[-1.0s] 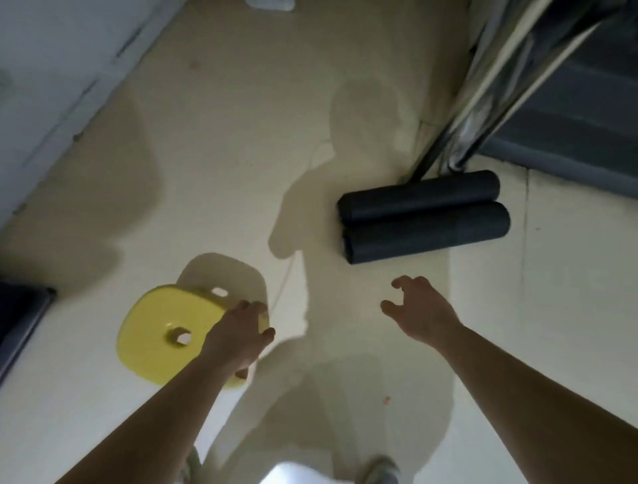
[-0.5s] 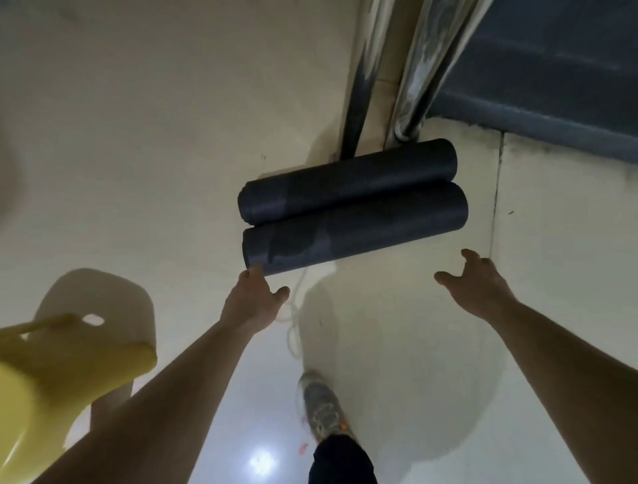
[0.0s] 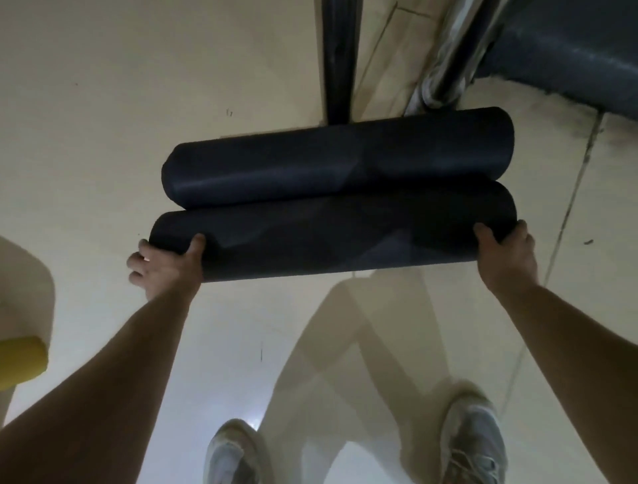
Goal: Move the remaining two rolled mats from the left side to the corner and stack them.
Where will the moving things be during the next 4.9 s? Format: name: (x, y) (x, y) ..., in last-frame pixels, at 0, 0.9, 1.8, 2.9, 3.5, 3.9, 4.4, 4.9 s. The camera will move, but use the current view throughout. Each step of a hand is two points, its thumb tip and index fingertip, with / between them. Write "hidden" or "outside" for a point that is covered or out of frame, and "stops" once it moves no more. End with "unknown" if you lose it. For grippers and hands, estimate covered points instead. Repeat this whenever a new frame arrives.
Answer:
black rolled mat: (335, 233) (340, 233) (345, 250) hidden outside outside outside outside
left hand: (201, 237)/(150, 251) (299, 238)/(285, 201) (322, 266)/(298, 219) unknown
right hand: (473, 226)/(508, 231) (399, 242)/(408, 270) (369, 236)/(368, 249) unknown

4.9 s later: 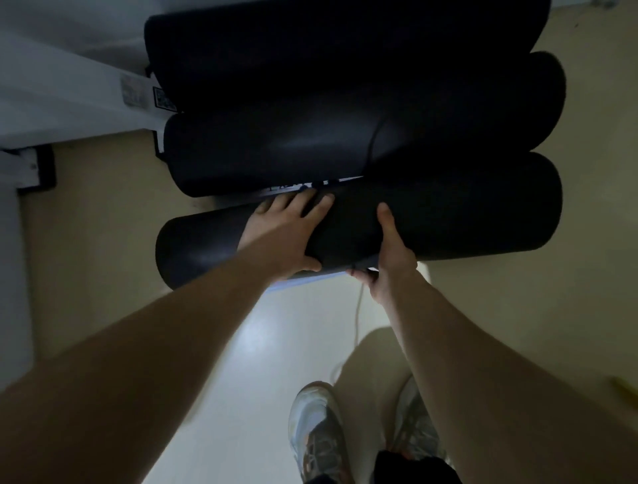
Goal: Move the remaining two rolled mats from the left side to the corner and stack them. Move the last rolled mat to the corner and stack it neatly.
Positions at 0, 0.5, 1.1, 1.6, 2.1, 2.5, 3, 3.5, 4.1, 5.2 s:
left hand: (320, 266)/(328, 190) (326, 365)/(299, 295) unknown
right hand: (372, 204)/(381, 238) (459, 342)/(477, 304) unknown

